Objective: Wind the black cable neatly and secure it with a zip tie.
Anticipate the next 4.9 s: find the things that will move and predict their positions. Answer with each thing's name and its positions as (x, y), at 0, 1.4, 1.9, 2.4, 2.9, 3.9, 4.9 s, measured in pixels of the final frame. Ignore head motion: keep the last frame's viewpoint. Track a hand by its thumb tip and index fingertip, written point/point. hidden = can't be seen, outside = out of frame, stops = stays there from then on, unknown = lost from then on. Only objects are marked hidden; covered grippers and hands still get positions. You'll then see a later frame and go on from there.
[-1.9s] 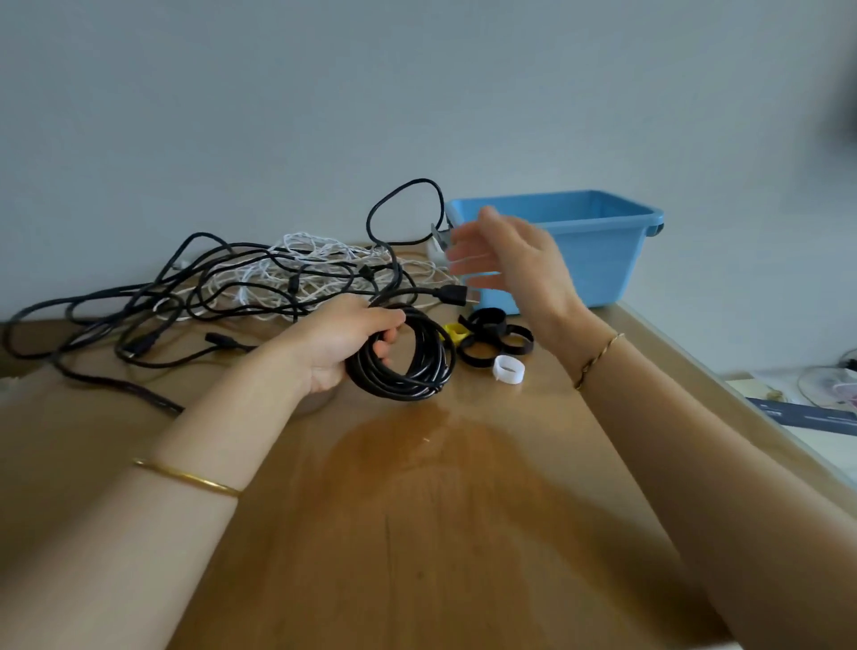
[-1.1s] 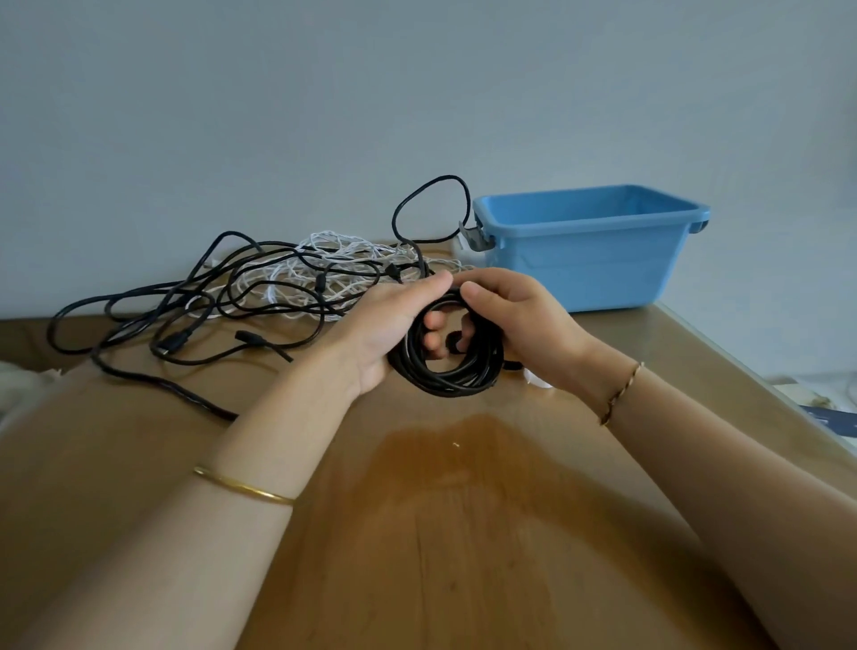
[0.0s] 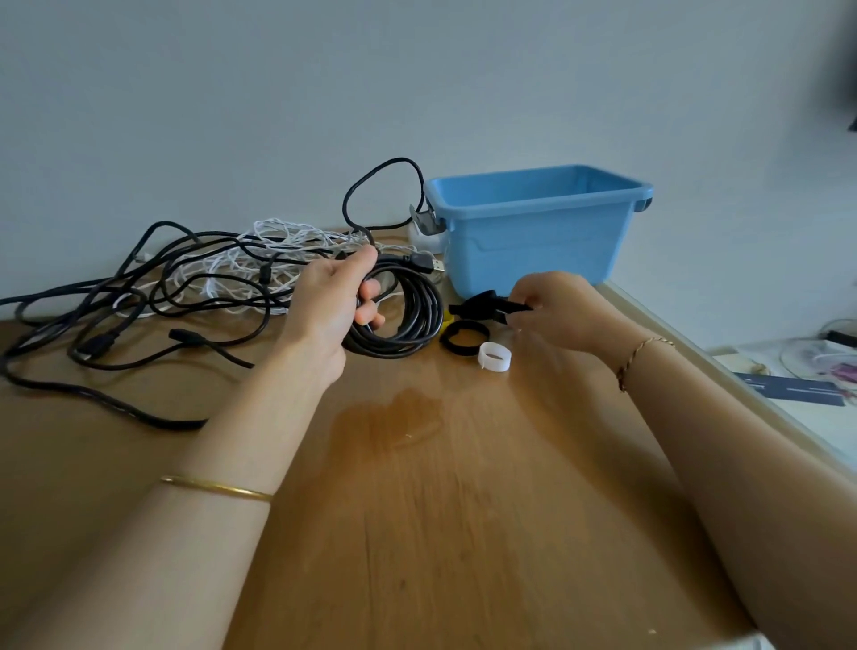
coiled black USB cable: (398, 308) (377, 329) (371, 319) (371, 317) (379, 324) (384, 341) (380, 342)
black strap cable tie: (506, 307) hidden (381, 271) (386, 272) (397, 263) stops
left hand: (372, 247)/(367, 275) (371, 240)/(369, 272) (366, 245)/(351, 239) (353, 253)/(349, 234) (365, 266)/(370, 248) (393, 290)/(382, 270) (390, 293)/(381, 264)
right hand: (513, 311)/(516, 314) (421, 317)/(410, 296) (412, 289)/(411, 285) (385, 276)/(398, 267) (385, 274)/(397, 267) (395, 266)/(396, 257) (394, 262)/(391, 252)

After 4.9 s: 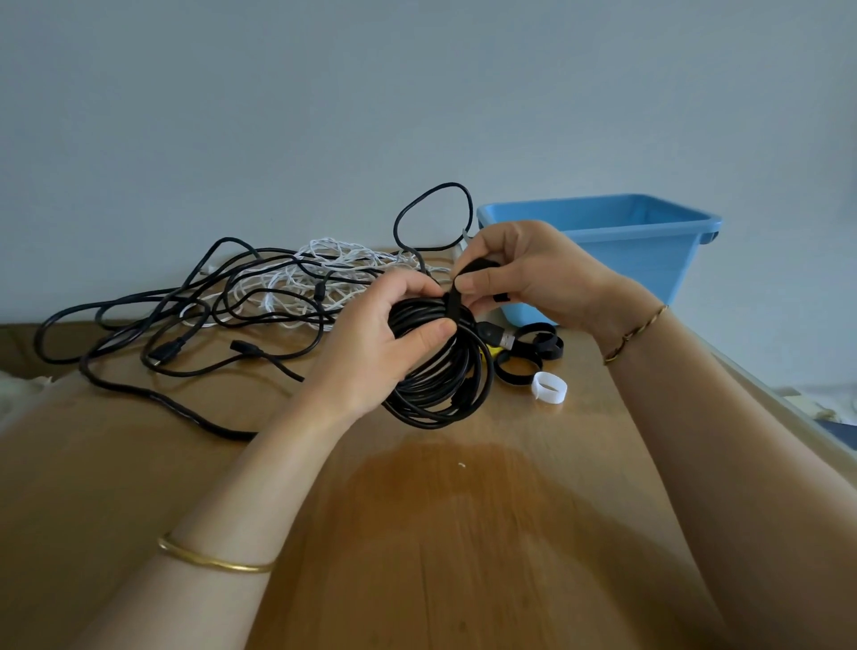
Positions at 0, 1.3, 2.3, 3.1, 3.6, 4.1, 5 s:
coiled black USB cable: (441, 367) (437, 354) (438, 359) (417, 354) (451, 356) (452, 358) (606, 337)
black strap cable tie: (462, 284) (443, 291) (440, 299) (417, 312) (439, 297) (443, 296) (615, 292)
left hand: (452, 318)/(447, 290) (445, 311)/(429, 263) (432, 303)/(428, 275) (398, 290)/(409, 283) (424, 302)/(437, 289) (444, 308)/(446, 275) (603, 272)/(569, 279)
right hand: (457, 288)/(454, 278) (426, 276)/(431, 290) (419, 278)/(426, 299) (424, 318)/(426, 316) (432, 271)/(430, 273) (440, 283)/(445, 283) (636, 301)/(642, 279)

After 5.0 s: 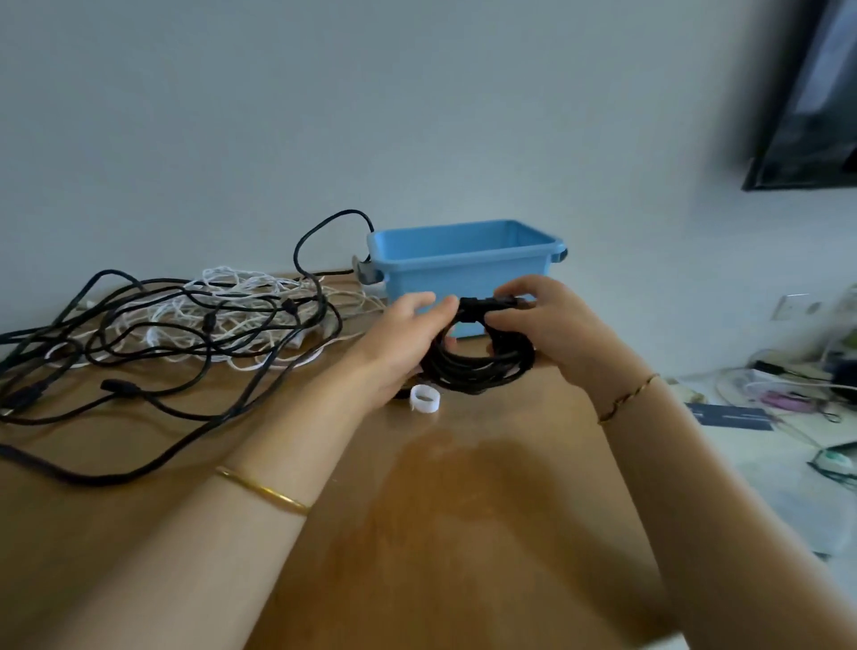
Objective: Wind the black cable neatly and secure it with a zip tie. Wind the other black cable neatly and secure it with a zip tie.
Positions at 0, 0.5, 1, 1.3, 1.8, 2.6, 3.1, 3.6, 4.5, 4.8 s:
coiled black USB cable: (478, 348) (492, 359) (504, 357) (504, 357) (504, 357) (504, 357) hidden hidden hidden hidden
thick black HDMI cable: (54, 343) (54, 343) outside outside outside outside outside outside outside outside
left hand: (455, 293)/(439, 299) (280, 328)/(291, 314) (221, 354)/(222, 363) (241, 387)/(241, 366) (102, 263)/(117, 262) outside outside outside outside outside
right hand: (485, 317)/(492, 297) (512, 328)/(526, 339) (283, 330)/(298, 346) (241, 309)/(235, 313) (143, 269)/(124, 254) (118, 104)/(110, 113) (15, 65)/(31, 49) (237, 63)/(226, 67) (29, 38)/(38, 39) (157, 43)/(153, 57)

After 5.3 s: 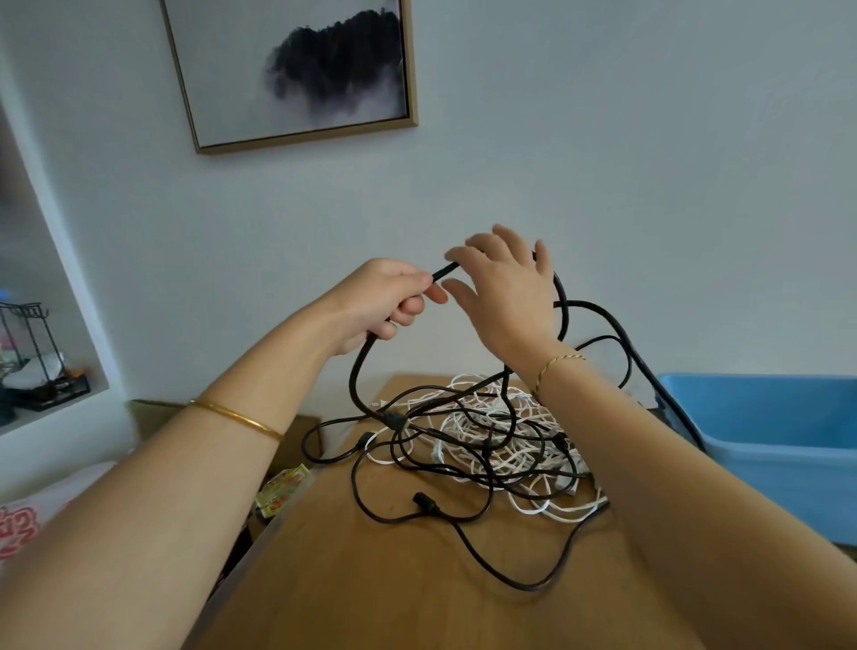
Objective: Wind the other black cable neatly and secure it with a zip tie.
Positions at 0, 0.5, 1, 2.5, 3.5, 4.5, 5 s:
thick black HDMI cable: (557, 295) (506, 219) (437, 316) (518, 302) (431, 354) (478, 199) (471, 232)
left hand: (426, 276)/(441, 300) (389, 268)/(400, 284) (384, 197)/(388, 170) (399, 248)/(423, 272) (339, 200)/(357, 217) (415, 312)/(418, 343) (407, 289)/(447, 336)
right hand: (451, 275)/(453, 242) (498, 211)/(492, 224) (442, 322)/(423, 302) (431, 220)/(458, 224) (370, 290)/(359, 333) (457, 208)/(450, 241) (461, 235)/(445, 257)

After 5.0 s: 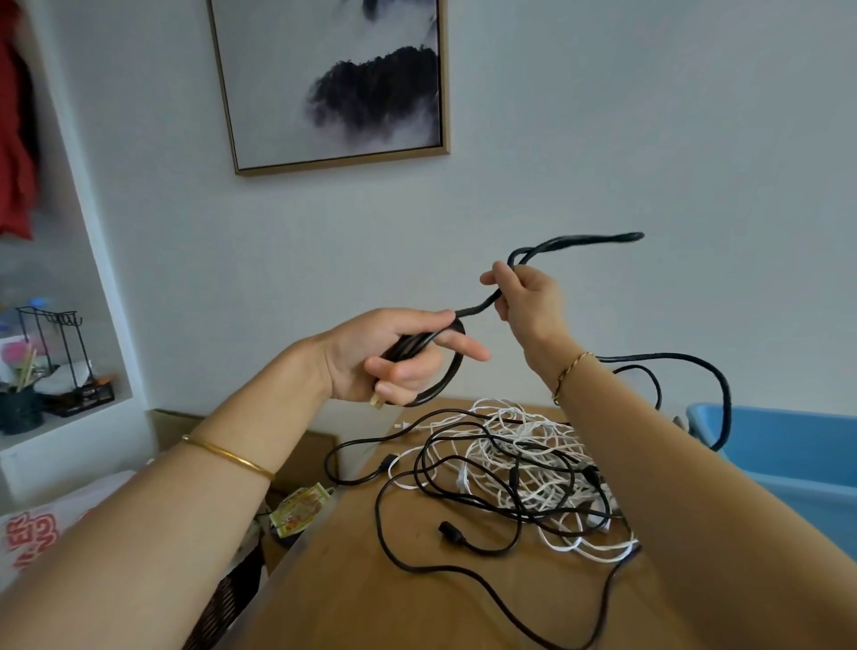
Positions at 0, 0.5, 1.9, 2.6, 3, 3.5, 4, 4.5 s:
thick black HDMI cable: (516, 261) (456, 300) (519, 321) (498, 324) (503, 319) (510, 292) (495, 282) (496, 299)
left hand: (454, 316)/(491, 364) (386, 240)/(438, 246) (487, 237)/(532, 263) (438, 219)/(462, 209) (405, 196)/(426, 195) (462, 197)/(475, 189) (482, 244)/(465, 244) (508, 330)/(486, 323)
right hand: (501, 262)/(484, 283) (470, 301)/(452, 306) (520, 301)/(491, 314) (481, 375)/(471, 347) (528, 298)/(473, 333) (501, 311)/(482, 333) (544, 284)/(528, 309) (547, 241)/(555, 268)

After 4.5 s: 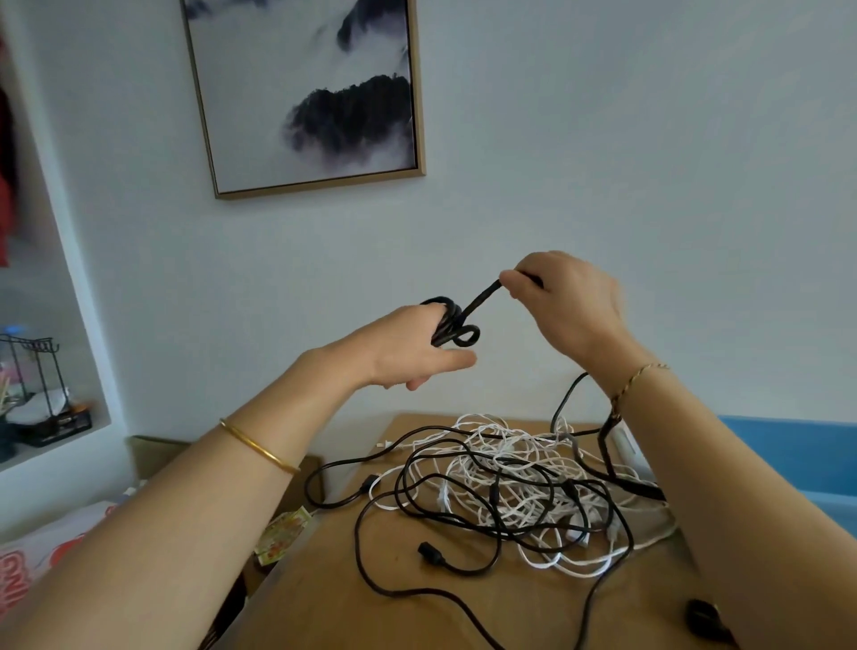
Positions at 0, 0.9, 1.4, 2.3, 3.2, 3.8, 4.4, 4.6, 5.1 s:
thick black HDMI cable: (463, 319) (472, 315) (445, 258) (438, 270) (455, 352) (466, 306) (449, 293) (448, 298) (451, 330)
left hand: (474, 349)/(455, 342) (468, 297)/(464, 348) (430, 280)/(422, 319) (393, 189)/(425, 188) (438, 277)/(423, 290) (448, 360)/(438, 371) (411, 281)/(422, 302) (425, 291)/(438, 316) (448, 277)/(471, 307)
right hand: (509, 262)/(519, 287) (477, 298)/(474, 299) (455, 280)/(468, 298) (458, 313)/(436, 319) (457, 342)/(449, 333) (481, 310)/(483, 318) (534, 372)/(523, 377) (509, 305)/(475, 321) (473, 309)/(459, 325)

